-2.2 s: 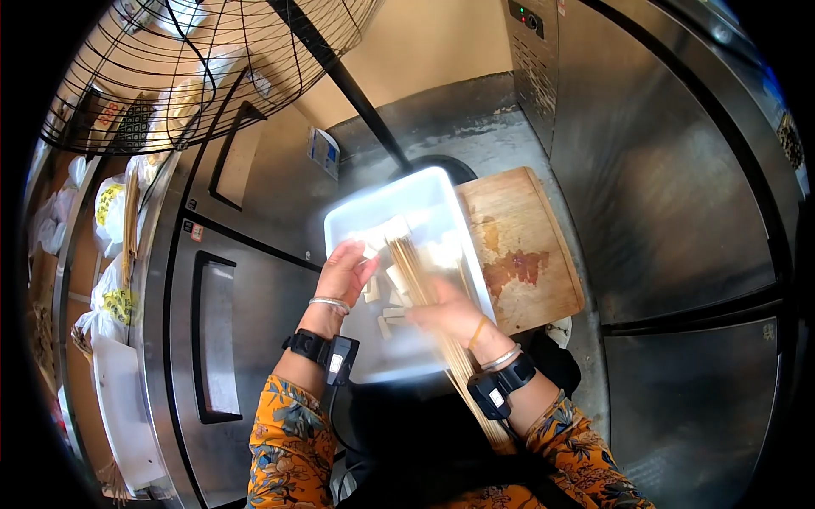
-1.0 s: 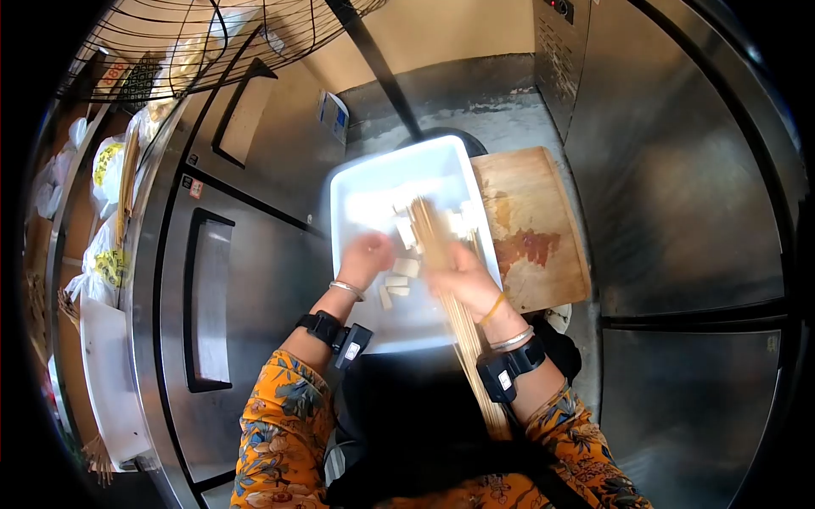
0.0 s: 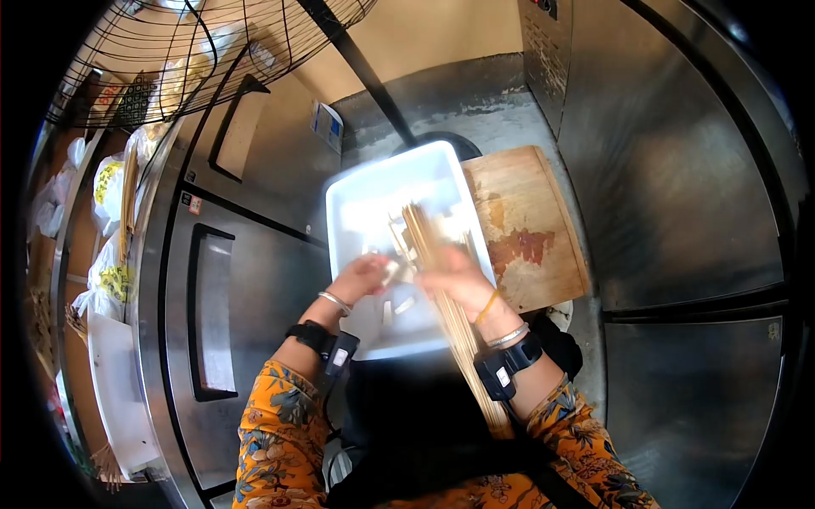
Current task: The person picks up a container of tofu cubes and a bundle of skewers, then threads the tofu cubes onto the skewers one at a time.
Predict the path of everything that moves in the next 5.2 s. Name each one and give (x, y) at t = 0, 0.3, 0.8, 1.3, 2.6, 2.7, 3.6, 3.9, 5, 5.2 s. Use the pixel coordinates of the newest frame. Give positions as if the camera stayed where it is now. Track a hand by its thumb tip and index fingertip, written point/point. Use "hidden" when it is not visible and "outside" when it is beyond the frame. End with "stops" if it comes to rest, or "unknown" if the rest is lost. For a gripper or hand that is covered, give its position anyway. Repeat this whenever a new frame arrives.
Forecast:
white tofu cube: (390, 271) (357, 219) (368, 222) (377, 230) hidden hidden hidden hidden hidden hidden
white tofu cube: hidden hidden hidden hidden (375, 267) (364, 259) (374, 219) (375, 222) hidden hidden
left hand: (388, 274)/(391, 263) (350, 220)/(350, 204) (358, 216)/(363, 204) (376, 232)/(375, 217) (377, 276)/(379, 265) (362, 262)/(363, 249) (362, 209)/(368, 202) (365, 211)/(369, 202) (397, 316)/(383, 298) (395, 308)/(389, 290)

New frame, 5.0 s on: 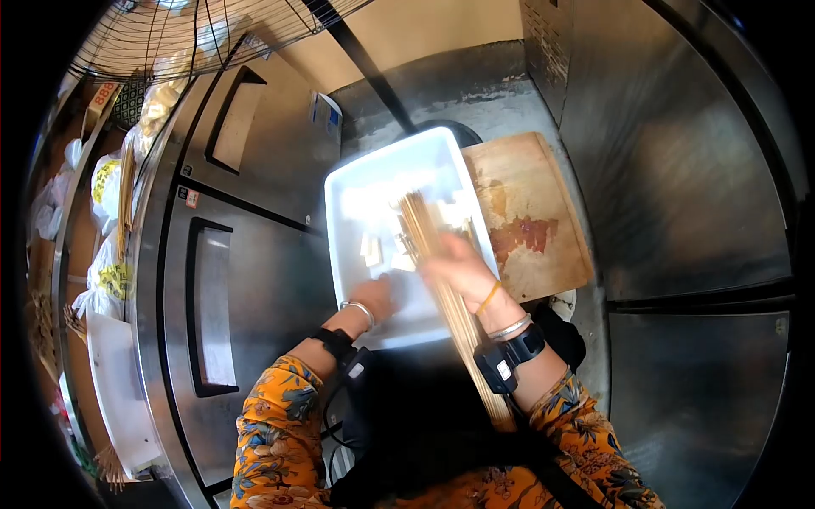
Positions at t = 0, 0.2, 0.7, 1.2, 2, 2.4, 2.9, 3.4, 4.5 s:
white tofu cube: hidden hidden (362, 209) (374, 205) (373, 206) (383, 218) hidden hidden hidden
left hand: (398, 307)/(383, 288) (396, 299)/(390, 279) (351, 205)/(356, 198) (362, 196)/(368, 192) (366, 197)/(366, 188) (379, 211)/(379, 199) (367, 232)/(369, 225) (410, 275)/(401, 259) (356, 219)/(356, 207)
right hand: (422, 267)/(419, 243) (423, 269)/(418, 245) (419, 272)/(413, 249) (412, 276)/(409, 257) (411, 279)/(405, 258) (413, 278)/(407, 255) (427, 263)/(423, 242) (424, 265)/(418, 240) (418, 272)/(415, 241)

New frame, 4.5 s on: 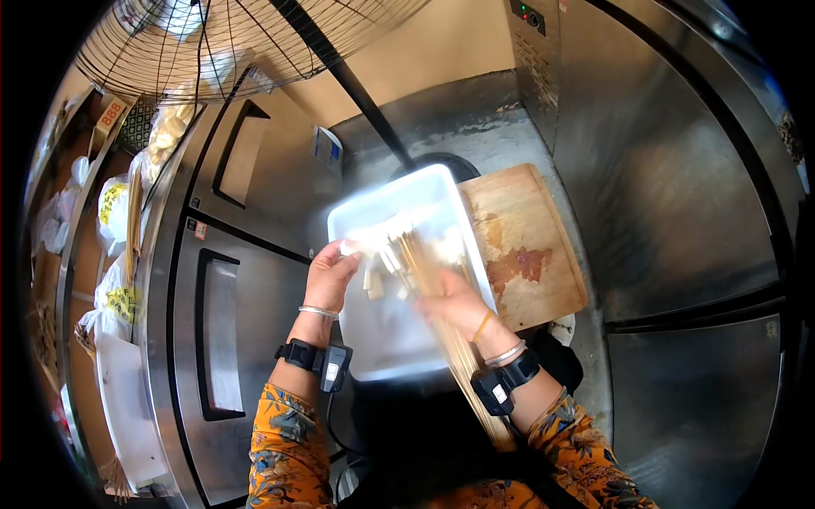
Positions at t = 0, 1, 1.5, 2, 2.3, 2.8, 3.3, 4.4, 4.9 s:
white tofu cube: (350, 247) (373, 248) (388, 264) hidden hidden hidden hidden hidden hidden
white tofu cube: hidden hidden hidden hidden hidden (349, 260) (370, 247) (383, 260) hidden
left hand: (359, 256)/(358, 244) (366, 237)/(369, 228) (384, 257)/(383, 248) (373, 266)/(373, 265) (412, 293)/(397, 288) (347, 261)/(345, 243) (359, 240)/(365, 230) (373, 251)/(372, 245) (364, 250)/(361, 238)

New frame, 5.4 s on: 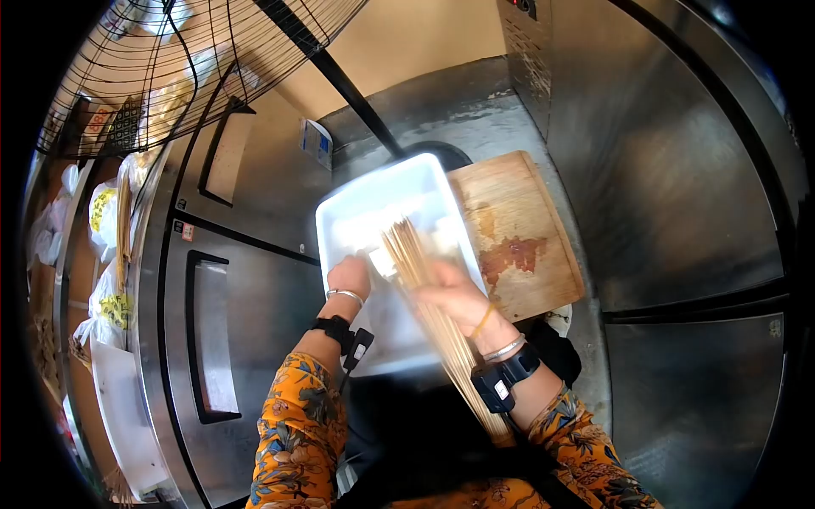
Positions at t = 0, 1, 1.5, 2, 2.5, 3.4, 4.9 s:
white tofu cube: hidden (360, 240) (372, 252) hidden hidden hidden hidden
white tofu cube: hidden hidden hidden hidden hidden (366, 272) (354, 242)
left hand: (361, 268)/(361, 264) (350, 230)/(355, 219) (365, 241)/(366, 228) (376, 250)/(377, 236) (373, 293)/(368, 271) (375, 285)/(371, 267) (341, 234)/(345, 221)
right hand: (414, 292)/(407, 270) (404, 307)/(398, 277) (405, 304)/(399, 275) (406, 302)/(399, 275) (410, 295)/(407, 278) (411, 295)/(407, 279) (399, 307)/(395, 280)

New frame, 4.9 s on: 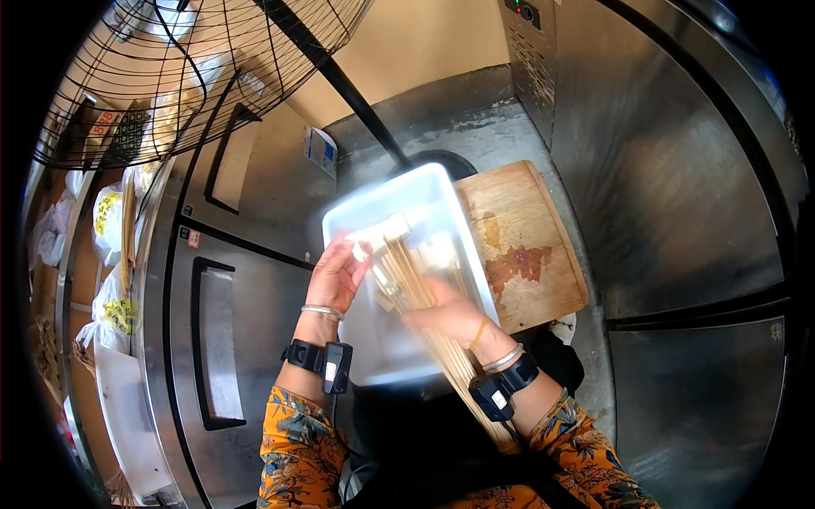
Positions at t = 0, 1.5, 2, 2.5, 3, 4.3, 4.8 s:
white tofu cube: (385, 303) hidden (347, 266) (362, 246) (369, 256) hidden hidden
left hand: (348, 244)/(352, 231) (384, 300)/(387, 292) (343, 260)/(340, 252) (347, 240)/(353, 233) (360, 246)/(364, 235) (375, 255)/(373, 243) (352, 249)/(351, 241)
right hand: (405, 317)/(401, 290) (416, 306)/(409, 287) (414, 306)/(413, 293) (407, 313)/(408, 295) (408, 313)/(407, 294) (424, 304)/(414, 279) (419, 308)/(412, 283)

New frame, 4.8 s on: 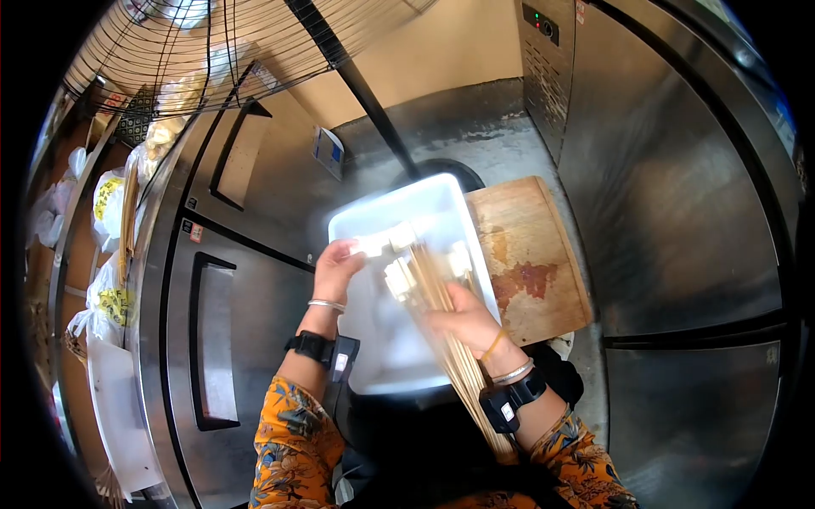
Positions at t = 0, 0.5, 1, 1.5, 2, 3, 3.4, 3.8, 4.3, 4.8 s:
white tofu cube: (360, 248) (374, 247) (379, 253) (398, 273) hidden hidden hidden hidden hidden hidden
left hand: (359, 255)/(359, 246) (359, 238)/(366, 232) (368, 240)/(375, 236) (392, 266)/(394, 259) (356, 254)/(357, 233) (362, 269)/(365, 254) (360, 251)/(365, 237) (359, 246)/(365, 234) (365, 247)/(366, 230) (375, 251)/(373, 231)
right hand: (428, 319)/(421, 293) (419, 320)/(422, 308) (419, 325)/(415, 298) (421, 319)/(424, 310) (434, 317)/(425, 290) (426, 312)/(420, 292) (422, 313)/(423, 301) (421, 321)/(416, 295) stops

